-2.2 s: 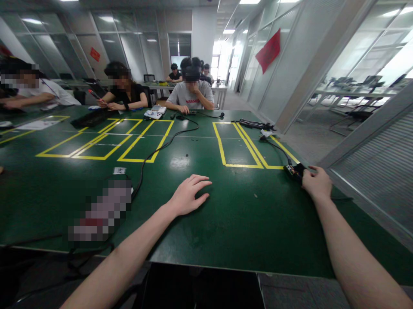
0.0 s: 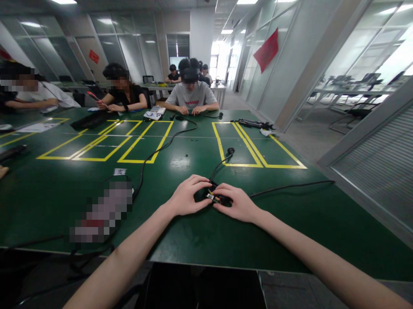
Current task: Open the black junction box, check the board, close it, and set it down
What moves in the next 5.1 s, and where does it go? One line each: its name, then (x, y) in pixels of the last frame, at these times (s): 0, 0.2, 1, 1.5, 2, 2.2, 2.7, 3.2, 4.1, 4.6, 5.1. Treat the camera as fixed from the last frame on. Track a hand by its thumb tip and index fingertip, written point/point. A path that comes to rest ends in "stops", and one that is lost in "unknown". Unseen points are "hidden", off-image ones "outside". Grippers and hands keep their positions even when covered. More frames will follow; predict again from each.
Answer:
green circuit board with black power cord: (214, 198) (211, 205) (211, 192) (210, 196) (209, 194) (208, 192) (207, 191) (206, 190) stops
black junction box base: (223, 202) (219, 209) (211, 209) (208, 209) (206, 209) (207, 208) (204, 205) (203, 206) (206, 205) stops
black junction box lid: (203, 194) (203, 199) (209, 182) (206, 179) stops
left hand: (211, 201)/(213, 189) (215, 218)/(211, 199) (205, 195)/(203, 190) (204, 195)/(206, 193) (200, 192)/(204, 191) (200, 190)/(203, 190) (199, 190)/(201, 190) (197, 189)/(199, 190) (196, 196)/(198, 190) (199, 196)/(198, 190) (195, 186)/(198, 187)
right hand: (214, 204)/(211, 198) (212, 212)/(207, 205) (218, 194)/(216, 193) (217, 195)/(212, 194) (216, 194)/(212, 193) (215, 201)/(210, 188) (215, 213)/(209, 189) (212, 213)/(213, 201) (216, 197)/(212, 184) (214, 209)/(211, 198) (221, 188)/(220, 189)

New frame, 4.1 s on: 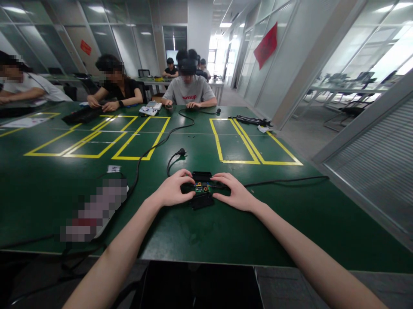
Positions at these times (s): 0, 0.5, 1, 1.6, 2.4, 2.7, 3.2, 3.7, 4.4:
green circuit board with black power cord: (203, 188) (203, 187) (202, 185) (203, 193) (202, 199) (202, 191) (203, 191) stops
black junction box base: (203, 202) (201, 199) (202, 200) (202, 200) (202, 202) (202, 194) (203, 193) stops
left hand: (193, 193)/(195, 187) (196, 193)/(195, 187) (192, 183)/(195, 184) (190, 192)/(190, 191) (191, 198)/(187, 199) (191, 191)/(187, 195) (193, 190)/(188, 194) (191, 182)/(193, 184) (192, 179)/(193, 177)
right hand: (213, 194)/(209, 181) (211, 206)/(208, 196) (218, 185)/(217, 186) (219, 191)/(217, 193) (216, 201)/(221, 205) (216, 192)/(219, 198) (213, 196)/(218, 196) (214, 187)/(214, 185) (216, 181)/(209, 180)

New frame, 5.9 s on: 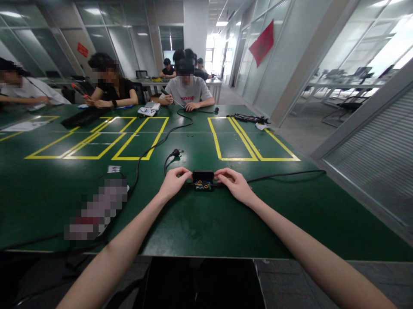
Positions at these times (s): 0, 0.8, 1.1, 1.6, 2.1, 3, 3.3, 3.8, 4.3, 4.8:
black junction box base: (203, 188) (203, 188) (203, 188) (203, 188) (203, 188) (214, 184) (209, 187) (205, 189) (210, 185) (213, 190)
black junction box lid: (203, 177) (204, 180) (203, 182) (203, 183) (203, 183) (214, 181) (210, 183) (205, 184) (210, 181) (213, 186)
left hand: (191, 173)/(191, 178) (195, 180)/(194, 179) (194, 178)/(195, 180) (198, 180)/(196, 181) (204, 177)/(196, 183) (209, 185)/(211, 185) (203, 191)/(214, 180) (204, 192)/(212, 181) (205, 187)/(206, 178) (210, 193)/(211, 183)
right hand: (217, 176)/(214, 176) (215, 182)/(211, 179) (213, 188)/(209, 182) (211, 190)/(210, 186) (209, 187)/(211, 184) (207, 189)/(214, 185) (210, 196)/(207, 183) (209, 189)/(205, 183) (213, 189)/(210, 179) (214, 195)/(217, 187)

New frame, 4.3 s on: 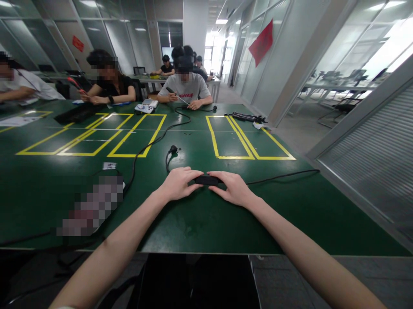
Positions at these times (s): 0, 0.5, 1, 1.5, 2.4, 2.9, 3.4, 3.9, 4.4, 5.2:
green circuit board with black power cord: hidden hidden hidden hidden (277, 162) (281, 155) (267, 161) (210, 189) (211, 182) (207, 182)
black junction box base: (206, 183) (210, 188) (267, 143) (278, 157) (276, 164) (276, 165) (263, 167) (212, 201) (212, 201) (207, 191)
black junction box lid: (206, 179) (210, 184) (267, 139) (279, 155) (272, 160) (272, 161) (256, 164) (201, 188) (206, 174) (205, 171)
left hand: (202, 185)/(203, 176) (207, 191)/(208, 181) (205, 191)/(212, 178) (206, 189)/(210, 178) (205, 190)/(208, 184) (206, 190)/(209, 185) (206, 190)/(209, 185) (210, 201)/(209, 183) (208, 194)/(207, 178) (202, 182)/(206, 179)
right hand: (210, 187)/(206, 177) (210, 193)/(214, 184) (265, 143)/(277, 147) (274, 159)/(282, 159) (280, 159)/(290, 154) (278, 157)/(282, 157) (261, 164)/(266, 161) (210, 198)/(205, 188) (221, 182)/(221, 183) (213, 185)/(213, 183)

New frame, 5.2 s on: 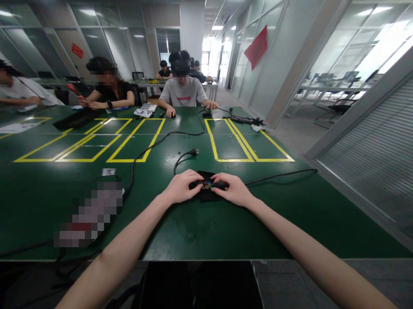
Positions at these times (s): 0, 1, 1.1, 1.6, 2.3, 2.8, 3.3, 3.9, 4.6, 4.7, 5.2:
green circuit board with black power cord: (207, 185) (212, 191) (212, 194) (205, 187) stops
black junction box base: (208, 196) (212, 196) (212, 198) (205, 190) stops
left hand: (202, 186)/(206, 183) (204, 190)/(200, 195) (204, 195)/(200, 198) (196, 189)/(195, 188) (199, 190)/(198, 184) (200, 189)/(201, 186) (200, 193)/(201, 185) (190, 186)/(192, 187) (189, 184)/(192, 187) (189, 180)/(193, 180) (194, 178)/(194, 177)
right hand: (213, 189)/(214, 186) (220, 188)/(222, 190) (219, 191)/(222, 193) (215, 188)/(214, 189) (215, 186)/(214, 187) (212, 189)/(216, 187) (214, 187)/(211, 184) (217, 188)/(214, 188) (215, 185)/(215, 189) (217, 179)/(214, 180) (214, 179)/(212, 176)

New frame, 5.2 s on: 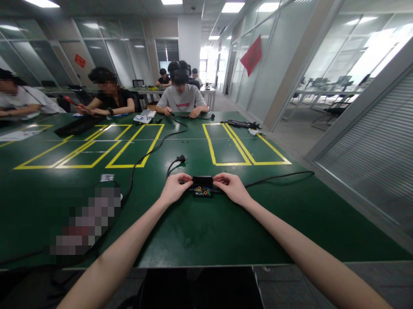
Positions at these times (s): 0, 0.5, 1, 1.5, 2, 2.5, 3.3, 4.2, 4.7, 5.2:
black junction box lid: (203, 182) (202, 182) (204, 189) (204, 189) (206, 194) (207, 194) (209, 193) stops
left hand: (192, 182)/(192, 181) (192, 181)/(192, 182) (194, 185)/(191, 188) (197, 186)/(196, 188) (203, 187)/(200, 191) (213, 205)/(205, 195) (203, 200)/(208, 189) (206, 198)/(208, 188) (207, 197)/(209, 189) (208, 197)/(213, 184)
right hand: (212, 183)/(211, 180) (212, 182)/(213, 183) (216, 188)/(216, 189) (208, 193)/(209, 189) (210, 189)/(210, 189) (208, 187)/(213, 196) (212, 183)/(219, 198) (207, 198)/(208, 193) (209, 197)/(209, 192) (210, 197)/(218, 192)

